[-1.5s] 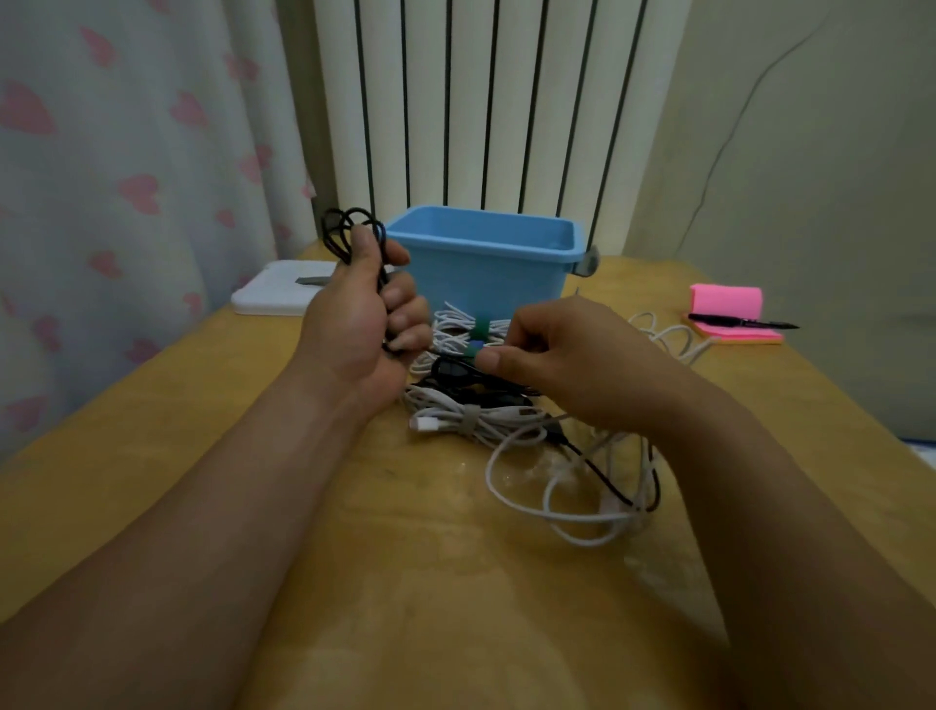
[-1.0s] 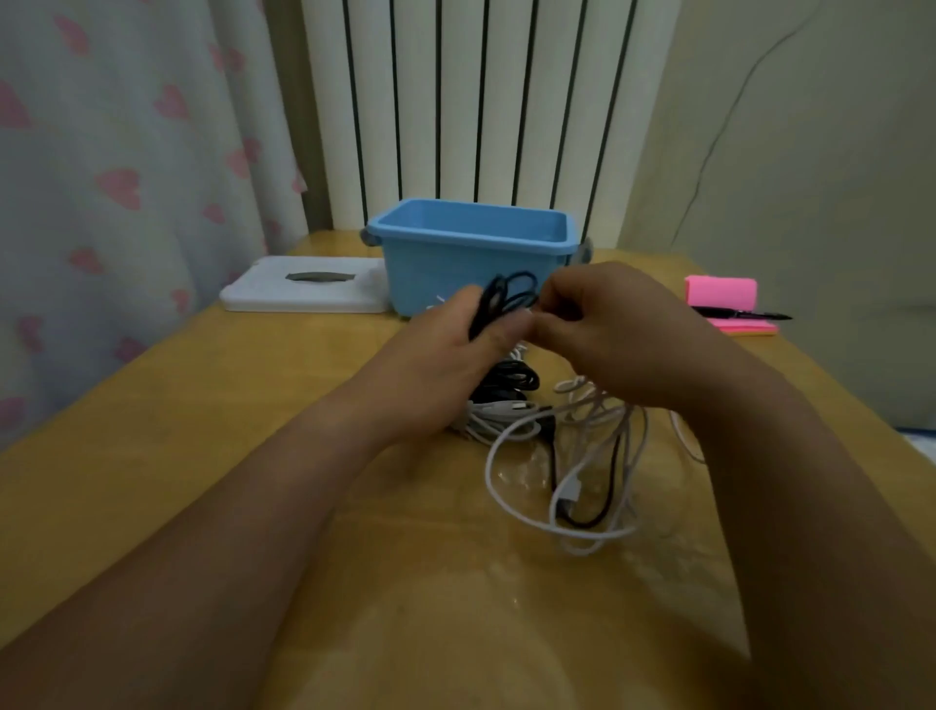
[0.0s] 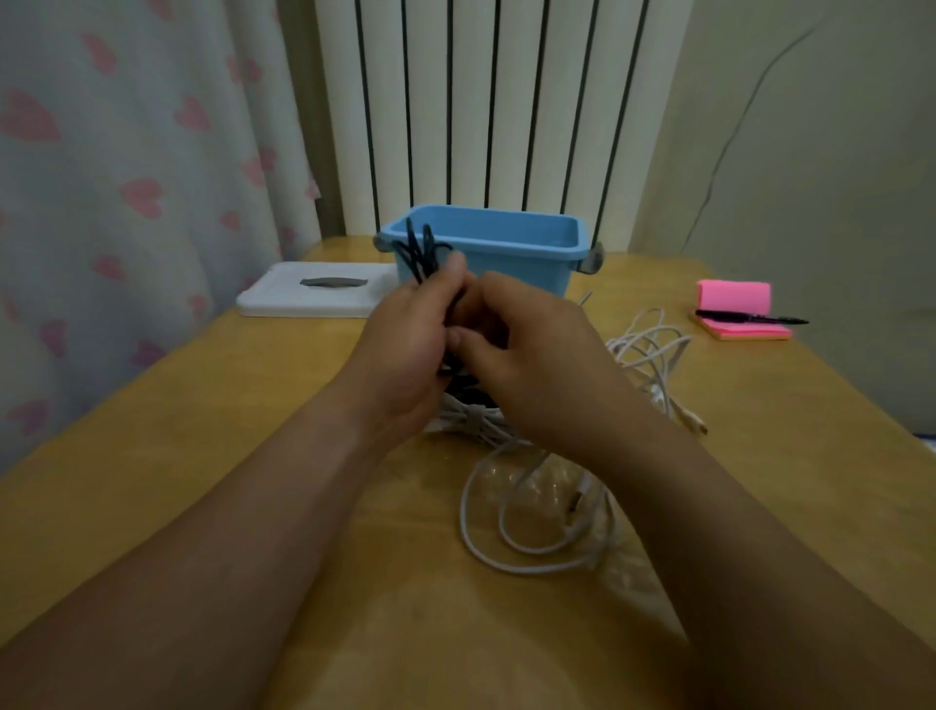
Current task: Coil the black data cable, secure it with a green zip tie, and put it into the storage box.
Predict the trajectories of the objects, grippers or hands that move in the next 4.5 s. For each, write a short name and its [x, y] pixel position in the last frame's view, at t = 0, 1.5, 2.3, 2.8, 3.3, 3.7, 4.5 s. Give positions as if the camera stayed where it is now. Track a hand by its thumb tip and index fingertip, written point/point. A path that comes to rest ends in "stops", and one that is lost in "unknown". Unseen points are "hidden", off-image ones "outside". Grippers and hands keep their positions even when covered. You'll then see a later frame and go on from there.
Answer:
black data cable: [431, 278] [477, 301] [504, 307] [458, 287] [295, 277] [343, 309] [370, 281]
green cable tie: hidden hidden hidden hidden [378, 386] [388, 366] [415, 313]
left hand: [451, 255]/[489, 286] [511, 302]/[521, 310] [509, 320]/[523, 336] [456, 302]/[450, 311] [309, 289]/[316, 324] [343, 320]/[361, 371] [374, 295]/[398, 337]
right hand: [451, 333]/[456, 330] [508, 278]/[519, 263] [493, 271]/[513, 302] [430, 235]/[454, 279] [381, 345]/[378, 341] [367, 376]/[379, 375] [422, 325]/[427, 299]

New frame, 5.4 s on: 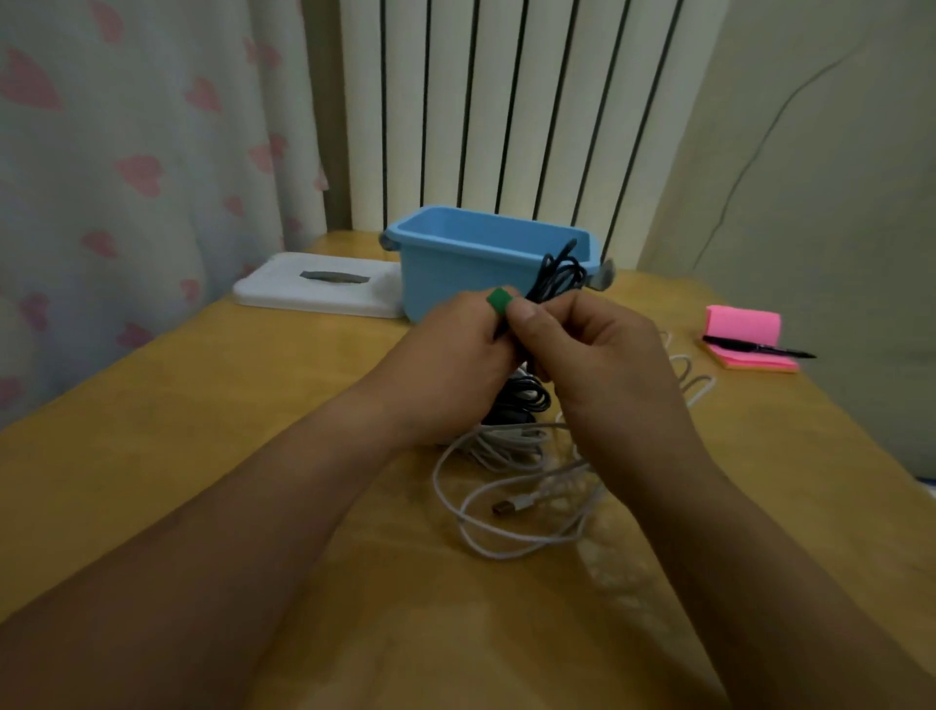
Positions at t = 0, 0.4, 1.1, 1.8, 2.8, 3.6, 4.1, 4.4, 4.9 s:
black data cable: [544, 290] [528, 297] [506, 287] [559, 297] [537, 302] [548, 293] [547, 288] [537, 308] [477, 302]
green cable tie: [500, 300] [506, 297] [517, 291] [561, 288] [539, 294] [535, 297] [539, 288] [510, 298] [470, 311]
left hand: [529, 326]/[536, 353] [513, 292]/[530, 338] [504, 274]/[549, 257] [542, 339]/[548, 287] [528, 308]/[530, 310] [525, 282]/[536, 338] [529, 282]/[538, 338] [531, 279]/[553, 338] [464, 290]/[467, 319]
right hand: [516, 305]/[517, 341] [531, 301]/[530, 336] [535, 308]/[518, 286] [567, 300]/[556, 320] [562, 307]/[542, 319] [547, 305]/[525, 320] [547, 294]/[531, 321] [545, 310]/[531, 325] [458, 410]/[478, 435]

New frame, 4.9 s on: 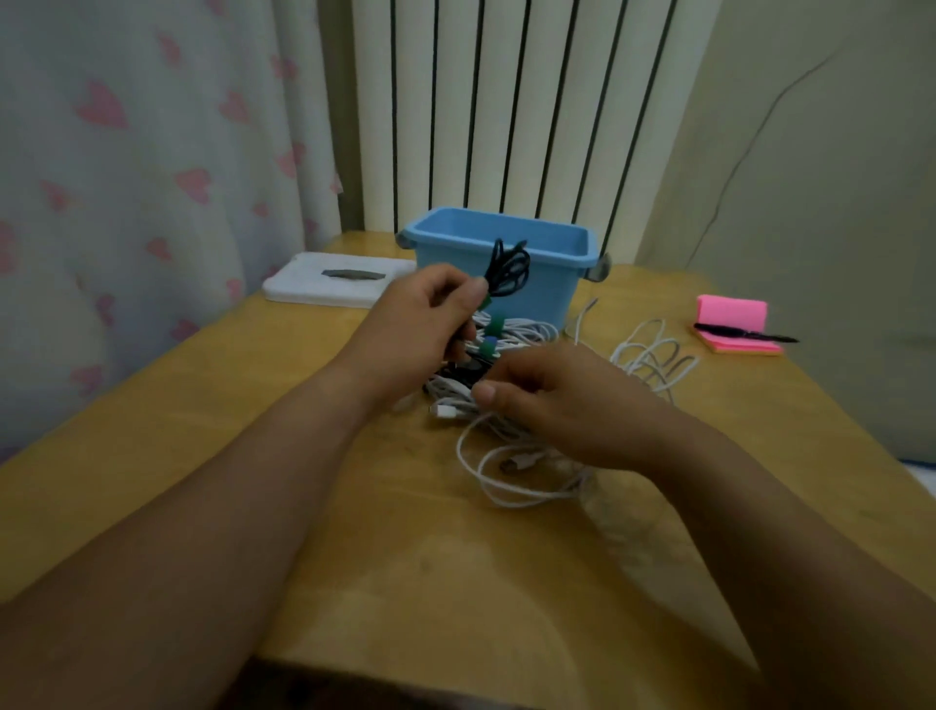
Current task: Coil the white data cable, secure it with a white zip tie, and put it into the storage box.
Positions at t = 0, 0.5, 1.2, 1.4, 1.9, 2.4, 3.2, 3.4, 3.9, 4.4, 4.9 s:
black data cable: [493, 288] [517, 382] [531, 384] stops
green cable tie: [483, 300] [491, 328] [503, 371] stops
white data cable: [519, 461] [611, 516] [659, 510] [663, 491] [688, 373] [734, 421] [716, 422] [703, 418] [673, 355] [679, 331] [714, 338]
left hand: [477, 283]/[479, 307] [508, 369]/[514, 344] [644, 411]/[661, 450] [643, 505]/[620, 471] [639, 272]/[652, 296] [659, 329]/[670, 338] [656, 340]/[679, 379] [631, 339]/[649, 369] [524, 177]/[557, 181] [673, 118]/[689, 125] [645, 146]/[610, 192]
right hand: [475, 382]/[491, 405] [582, 438]/[594, 489] [736, 464]/[730, 493] [854, 382]/[822, 402] [919, 372]/[901, 342] [789, 300]/[753, 342] [718, 279]/[724, 325] [725, 270]/[760, 315] [771, 336]/[787, 397] [655, 233]/[634, 234] [767, 165]/[707, 230]

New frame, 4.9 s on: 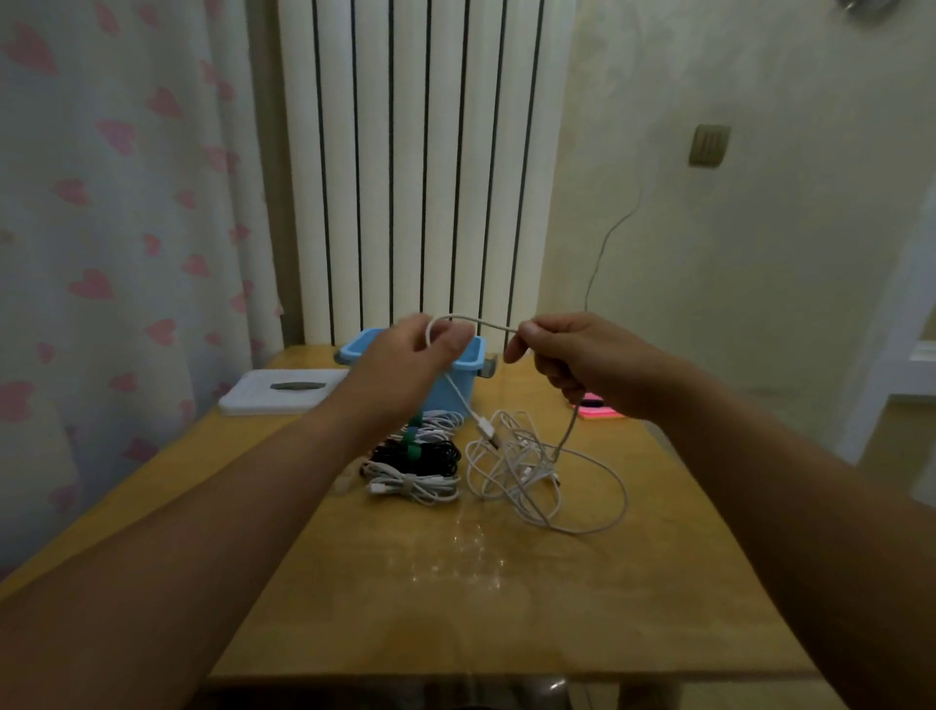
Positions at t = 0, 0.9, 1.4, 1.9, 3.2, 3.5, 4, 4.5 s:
white data cable: [526, 417] [466, 374] [485, 432] [420, 373] [411, 431] [404, 418] [416, 409] [379, 402]
left hand: [464, 325]/[459, 341] [414, 306]/[454, 341] [489, 392]/[490, 384] [449, 343]/[456, 369] [439, 410]/[437, 432] [418, 411]/[430, 418] [431, 382]/[451, 397] [375, 350]/[391, 390]
right hand: [529, 328]/[511, 359] [493, 364]/[475, 379] [461, 354]/[464, 357] [429, 380]/[424, 392] [442, 407]/[439, 391] [440, 415]/[419, 402] [431, 403]/[422, 387] [386, 441]/[401, 449]

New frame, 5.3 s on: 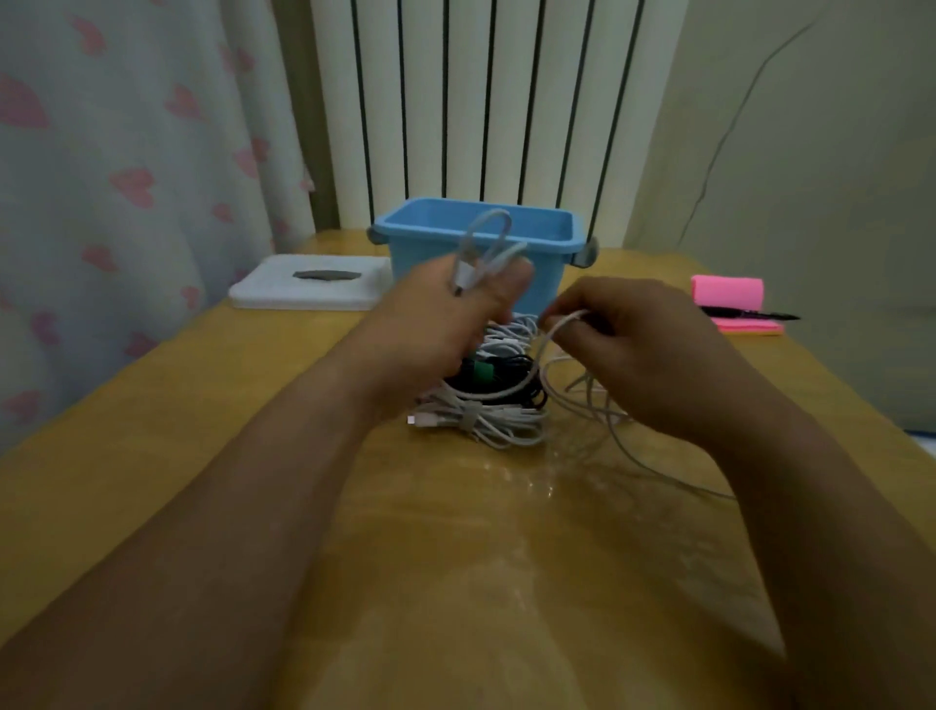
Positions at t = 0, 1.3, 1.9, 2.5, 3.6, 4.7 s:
white data cable: [480, 285] [410, 281] [530, 322] [461, 296] [456, 287] [514, 312]
left hand: [521, 261]/[511, 309] [391, 196]/[430, 250] [575, 329]/[560, 356] [500, 249]/[509, 292] [496, 260]/[497, 297] [551, 308]/[543, 340]
right hand: [551, 321]/[542, 323] [521, 358]/[525, 351] [564, 342]/[562, 332] [564, 288]/[567, 297] [546, 339]/[544, 327] [552, 324]/[549, 314]

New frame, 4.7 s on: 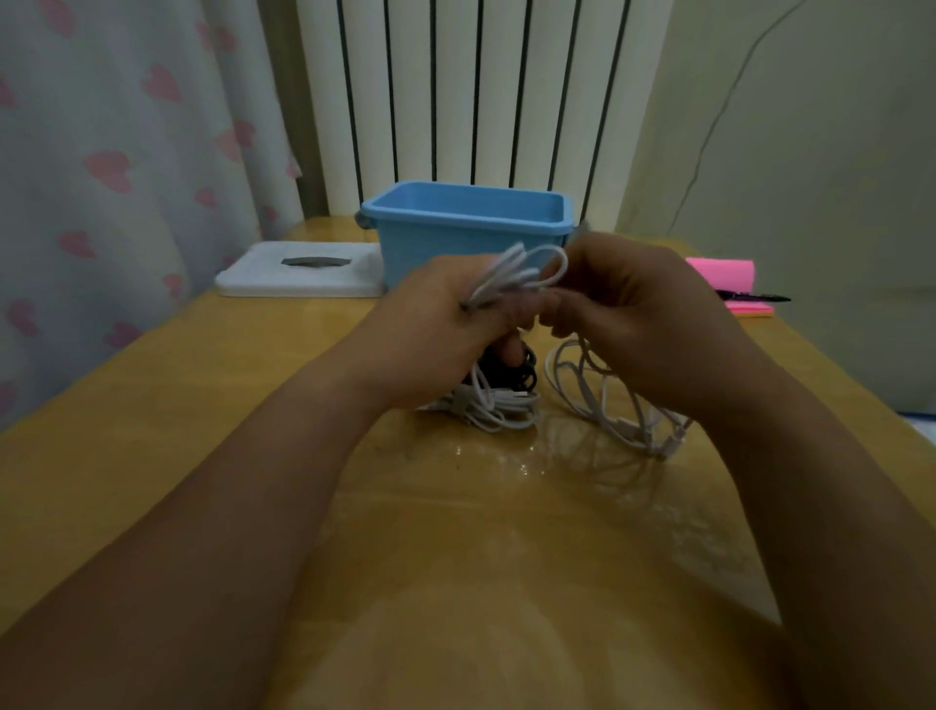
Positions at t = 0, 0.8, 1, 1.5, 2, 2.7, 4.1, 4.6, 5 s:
white data cable: [505, 293] [463, 290] [449, 282] [380, 251] [507, 287] [414, 251] [534, 310] [525, 280] [241, 262]
left hand: [541, 288]/[534, 320] [477, 247]/[509, 275] [477, 250]/[500, 262] [402, 208]/[414, 221] [538, 273]/[552, 295] [465, 228]/[438, 267] [551, 343]/[544, 362] [512, 349]/[515, 350] [253, 248]/[270, 286]
right hand: [542, 305]/[539, 294] [507, 302]/[502, 291] [503, 312]/[504, 302] [553, 328]/[544, 326] [539, 312]/[541, 299] [578, 277]/[566, 284] [539, 242]/[529, 257] [506, 247]/[498, 250] [352, 335]/[338, 337]

